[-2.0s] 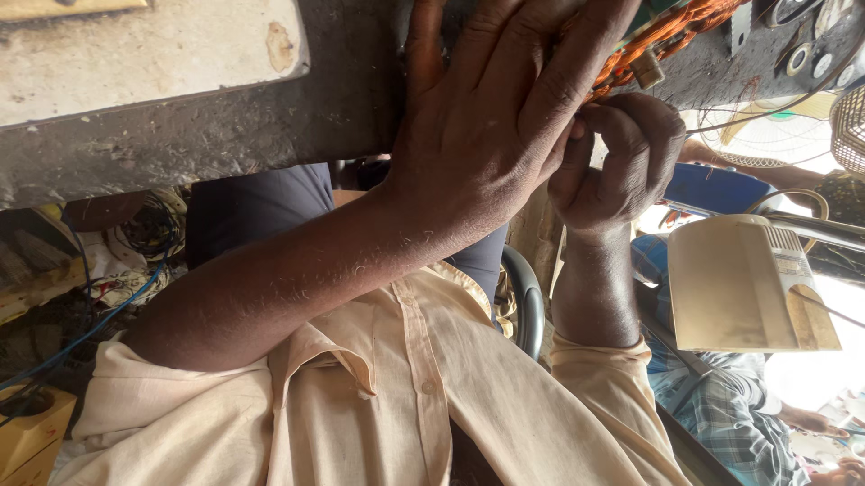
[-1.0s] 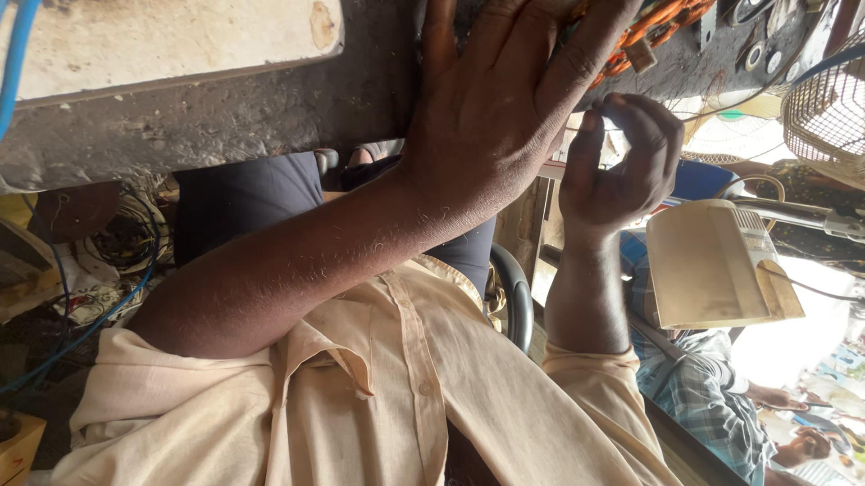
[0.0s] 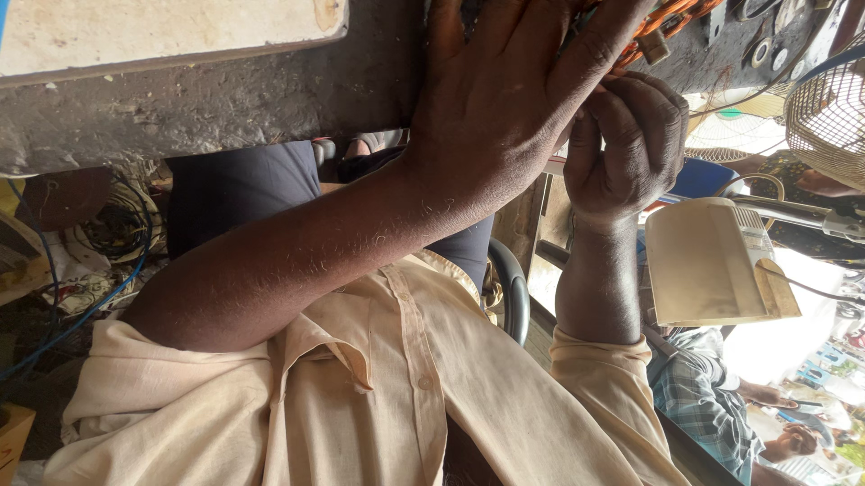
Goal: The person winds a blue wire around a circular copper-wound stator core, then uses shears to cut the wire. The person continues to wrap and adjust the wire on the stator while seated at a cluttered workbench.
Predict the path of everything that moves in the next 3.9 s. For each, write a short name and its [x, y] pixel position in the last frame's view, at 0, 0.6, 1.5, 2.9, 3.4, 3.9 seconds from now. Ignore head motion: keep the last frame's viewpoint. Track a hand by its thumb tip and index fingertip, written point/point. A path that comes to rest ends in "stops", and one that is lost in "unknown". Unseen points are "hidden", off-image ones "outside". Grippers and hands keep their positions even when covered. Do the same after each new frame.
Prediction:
left hand: [559, 76]/outside [557, 73]/outside [563, 60]/outside [561, 62]/outside [560, 61]/outside [583, 64]/[605, 45]
right hand: [578, 94]/[592, 88] [581, 93]/[598, 89] [594, 81]/[586, 81] [562, 87]/[572, 83] [552, 88]/[574, 77] [576, 106]/[609, 91]

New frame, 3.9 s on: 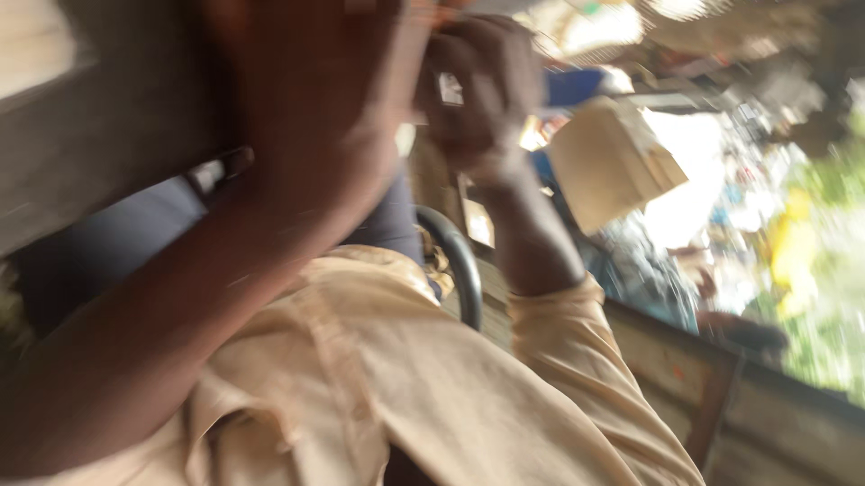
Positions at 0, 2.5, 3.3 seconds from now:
right hand: [416, 66]/[436, 42] [445, 46]/[451, 25] unknown

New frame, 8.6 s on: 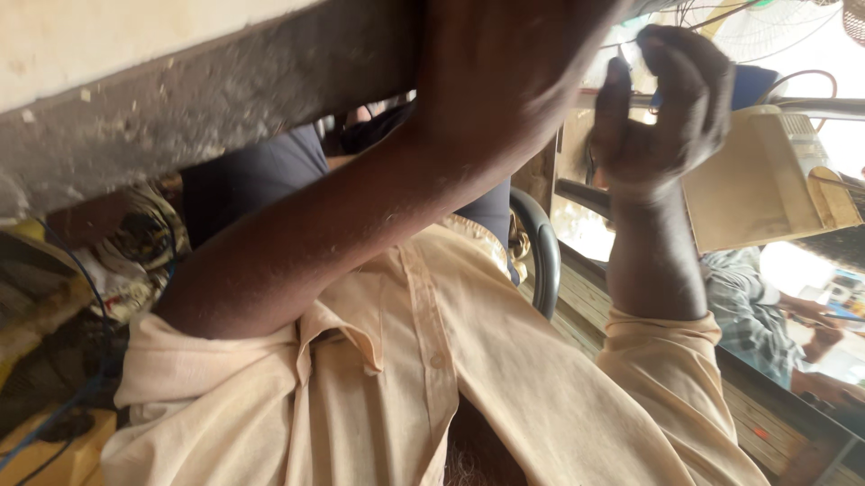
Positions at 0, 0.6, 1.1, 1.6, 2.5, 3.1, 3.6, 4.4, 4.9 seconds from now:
left hand: [586, 2]/outside [559, 40]/outside [550, 46]/outside [556, 41]/outside [555, 19]/outside [551, 20]/outside [561, 41]/outside [602, 53]/outside [610, 54]/outside
right hand: [623, 55]/[651, 37] [589, 39]/[622, 32] [592, 34]/[611, 11] [602, 31]/[616, 7] [599, 33]/[612, 14] [598, 45]/[617, 9] [602, 34]/[621, 14] [572, 69]/[617, 54] [602, 70]/[647, 67]

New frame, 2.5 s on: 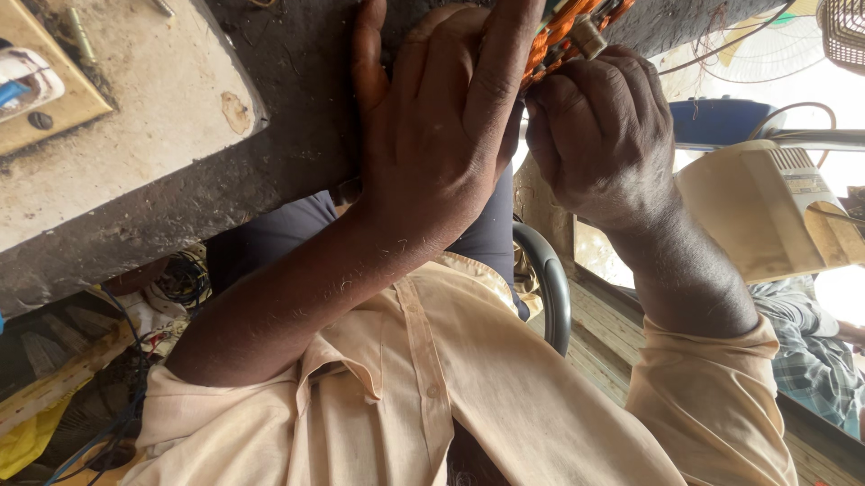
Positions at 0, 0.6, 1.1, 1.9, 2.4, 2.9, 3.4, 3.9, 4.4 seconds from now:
copper-wound stator core: [565, 27] [561, 27] [569, 31] [587, 34] [601, 46] [582, 46] stops
left hand: [482, 95]/[509, 8] [478, 96]/[496, 23] [492, 111]/[512, 23] [534, 118]/[537, 13] [550, 114]/[551, 17] [552, 106]/[545, 11] [551, 98]/[532, 6] [537, 107]/[536, 7] [553, 111]/[558, 8]
right hand: [534, 99]/[540, 84] [536, 108]/[542, 81] [537, 99]/[550, 83] [523, 125]/[561, 113] [553, 124]/[590, 123] [558, 117]/[588, 114] [560, 109]/[573, 100] [554, 105]/[567, 97] [569, 111]/[581, 94]

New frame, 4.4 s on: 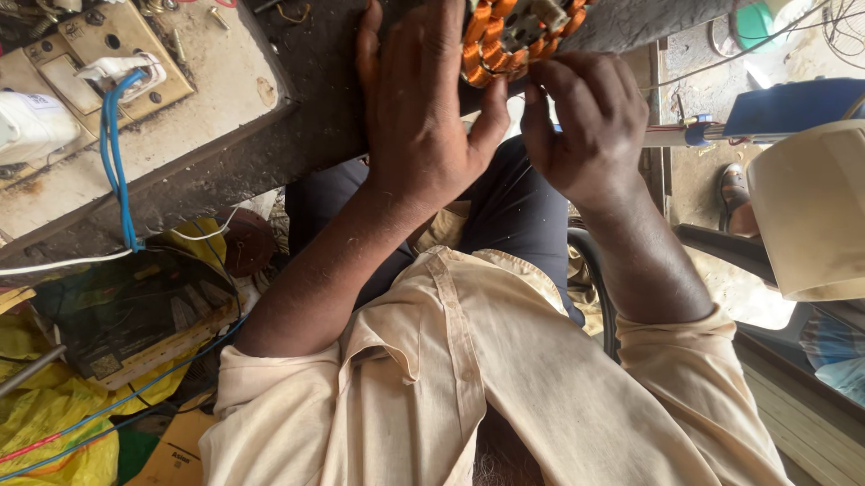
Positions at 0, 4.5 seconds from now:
left hand: [502, 80]/outside [162, 437]/[159, 445]

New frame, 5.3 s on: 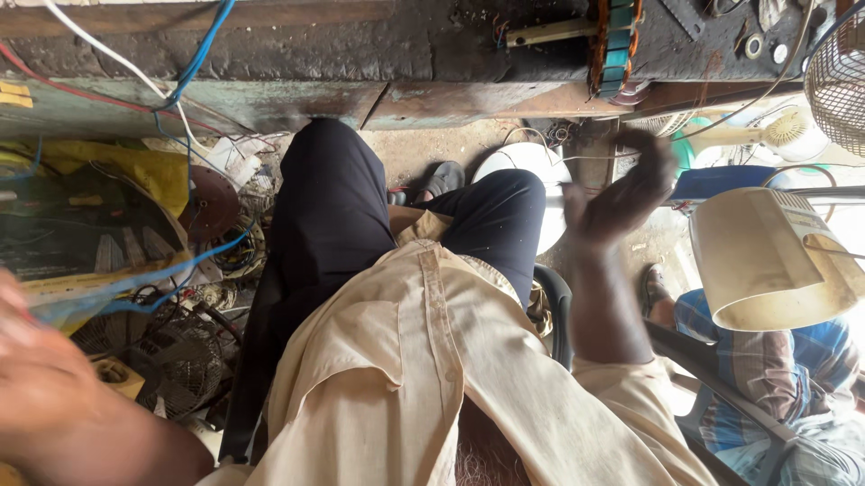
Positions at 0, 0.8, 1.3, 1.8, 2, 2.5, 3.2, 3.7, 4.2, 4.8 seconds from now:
blue wire lead: [95, 290] [408, 244] [316, 290] [510, 213] [492, 162] [411, 61] outside outside outside outside
dark blue wire lead: [142, 304] [497, 73] [447, 269] [526, 178] [518, 164] [555, 170] [534, 56] [526, 51] [518, 37] [515, 37]
left hand: [41, 261]/[11, 255] [376, 284]/[379, 265] [323, 281]/[313, 213] [511, 233]/[508, 220] [485, 179]/[482, 169] [405, 86]/[406, 68] [429, 22]/outside [434, 16]/outside [432, 15]/outside [433, 18]/outside

